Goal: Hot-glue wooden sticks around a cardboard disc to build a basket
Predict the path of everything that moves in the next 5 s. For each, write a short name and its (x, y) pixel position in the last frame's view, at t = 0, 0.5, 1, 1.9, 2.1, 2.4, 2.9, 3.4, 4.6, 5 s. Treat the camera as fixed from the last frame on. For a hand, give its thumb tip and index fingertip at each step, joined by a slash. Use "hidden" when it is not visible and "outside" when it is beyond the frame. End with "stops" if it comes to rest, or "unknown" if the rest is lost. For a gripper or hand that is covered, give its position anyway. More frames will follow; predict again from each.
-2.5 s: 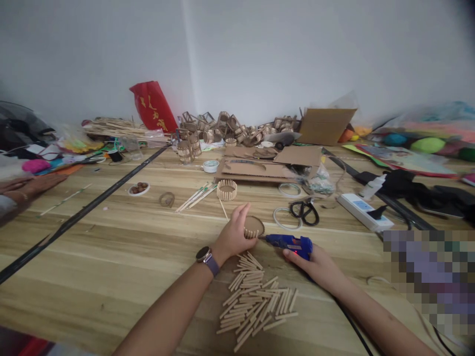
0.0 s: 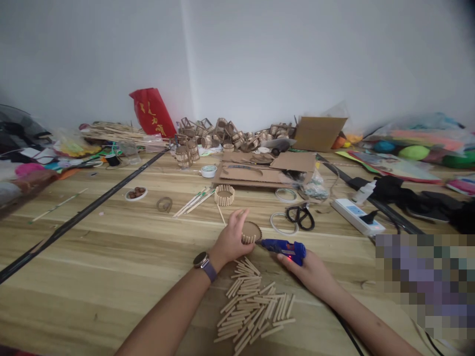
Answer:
blue hot glue gun: (288, 249) (318, 239) (315, 244) stops
short wooden stick: hidden hidden hidden (258, 256) (269, 250) (268, 238) (260, 240) stops
right hand: (277, 254)/(276, 254) (303, 232)/(307, 243) (309, 240)/(317, 245) (273, 262)/(248, 253) (278, 253)/(259, 246) (270, 239)/(271, 243) (263, 243)/(260, 247) (263, 242)/(260, 245) (262, 242)/(261, 245) (266, 238)/(259, 225)

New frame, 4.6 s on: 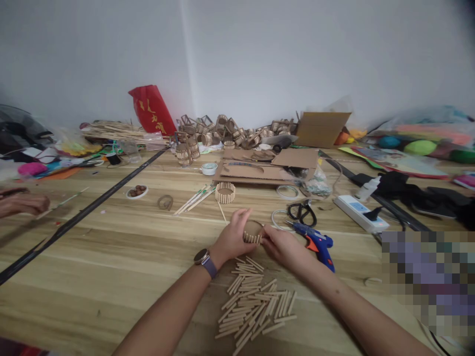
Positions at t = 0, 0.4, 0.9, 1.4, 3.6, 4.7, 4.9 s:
blue hot glue gun: (316, 239) (316, 239) (317, 240) (313, 223) hidden (312, 239) (312, 239)
left hand: (255, 245)/(253, 208) (255, 250)/(252, 209) (260, 246)/(250, 205) (255, 245)/(249, 205) (245, 239)/(251, 216) (246, 243)/(254, 238) (247, 244)/(254, 238)
right hand: (264, 239)/(262, 242) (268, 235)/(260, 222) (309, 243)/(333, 259) (310, 240)/(314, 238) unknown

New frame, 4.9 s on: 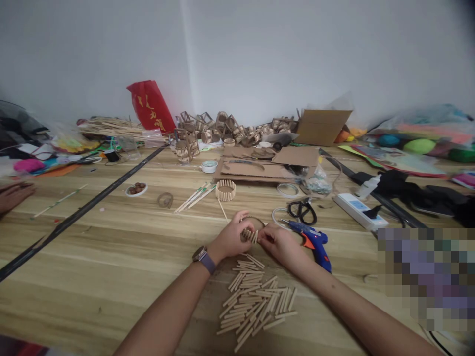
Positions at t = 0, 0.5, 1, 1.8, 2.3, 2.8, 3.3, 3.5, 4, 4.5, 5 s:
blue hot glue gun: (312, 236) (312, 236) (313, 238) (305, 233) (303, 238) (303, 237) (302, 237) (303, 238) (301, 238) (301, 238) (311, 234)
cardboard disc basket with a few sticks: (252, 229) (253, 230) (255, 230) (255, 229) (254, 230) (247, 222) (227, 185) (227, 185) (227, 184) (228, 184) (247, 219)
left hand: (247, 242)/(255, 236) (248, 243)/(257, 225) (256, 242)/(256, 221) (255, 242)/(256, 220) (255, 242)/(256, 222) (243, 227)/(244, 228) (226, 184)/(226, 183) (227, 186)/(227, 186) (227, 187)/(228, 188) (227, 185)/(229, 186) (251, 218)/(249, 223)
right hand: (261, 238)/(261, 246) (270, 234)/(265, 236) (305, 241)/(326, 258) (297, 243)/(296, 245) (291, 247)/(290, 250) (291, 245)/(289, 248) (291, 247)/(290, 253) (290, 247)/(290, 255) (289, 249)/(288, 255) (288, 248)/(288, 256) (297, 239)/(299, 240)

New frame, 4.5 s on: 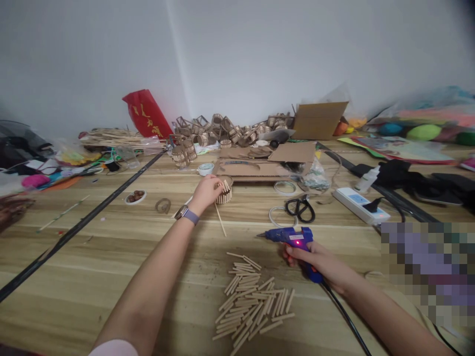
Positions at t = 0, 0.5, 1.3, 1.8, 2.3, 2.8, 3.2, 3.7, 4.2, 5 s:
blue hot glue gun: (295, 237) (306, 232) (304, 234) (295, 246) (295, 245) (292, 246) stops
cardboard disc basket with a few sticks: (223, 186) (242, 221) (256, 235) (253, 231) stops
left hand: (222, 187)/(224, 188) (246, 220)/(244, 225) (256, 247)/(260, 243) (250, 245)/(254, 243) (252, 240)/(257, 234) (250, 238)/(254, 239) stops
right hand: (284, 248)/(286, 256) (293, 238)/(296, 239) (293, 242)/(296, 250) (281, 256)/(282, 255) (283, 255)/(280, 250) (280, 255)/(277, 250) (280, 253)/(279, 251) (279, 254)/(277, 252) stops

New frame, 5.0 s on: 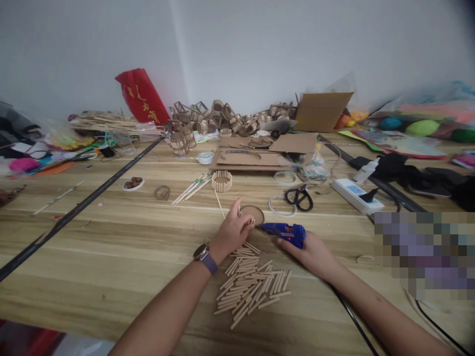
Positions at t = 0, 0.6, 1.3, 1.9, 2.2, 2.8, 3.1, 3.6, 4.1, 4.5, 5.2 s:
blue hot glue gun: (289, 233) (289, 233) (309, 222) stops
short wooden stick: hidden hidden hidden hidden (254, 247) (258, 231) (258, 225) stops
right hand: (278, 238)/(274, 237) (278, 239)/(274, 237) (312, 215)/(314, 211) (262, 247)/(252, 247) (262, 248)/(254, 249) (264, 235)/(257, 237) (263, 226)/(261, 231) (260, 226)/(259, 229) (259, 225)/(258, 230) (260, 226)/(259, 224) (309, 224)/(323, 239)

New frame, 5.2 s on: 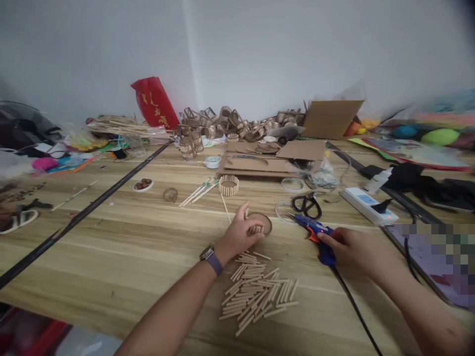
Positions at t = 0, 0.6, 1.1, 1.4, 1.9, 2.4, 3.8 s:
blue hot glue gun: (318, 231) (319, 218) (313, 223) (312, 225) (309, 226) (306, 237) (298, 239)
left hand: (264, 237)/(264, 227) (260, 235)/(262, 234) (258, 238)/(261, 231) (257, 237)/(260, 235) stops
right hand: (316, 232)/(331, 248) (315, 232)/(323, 237) (303, 235)/(303, 236) (301, 234)/(302, 239) (298, 234)/(299, 240) (291, 246)/(297, 251) (288, 246)/(284, 243)

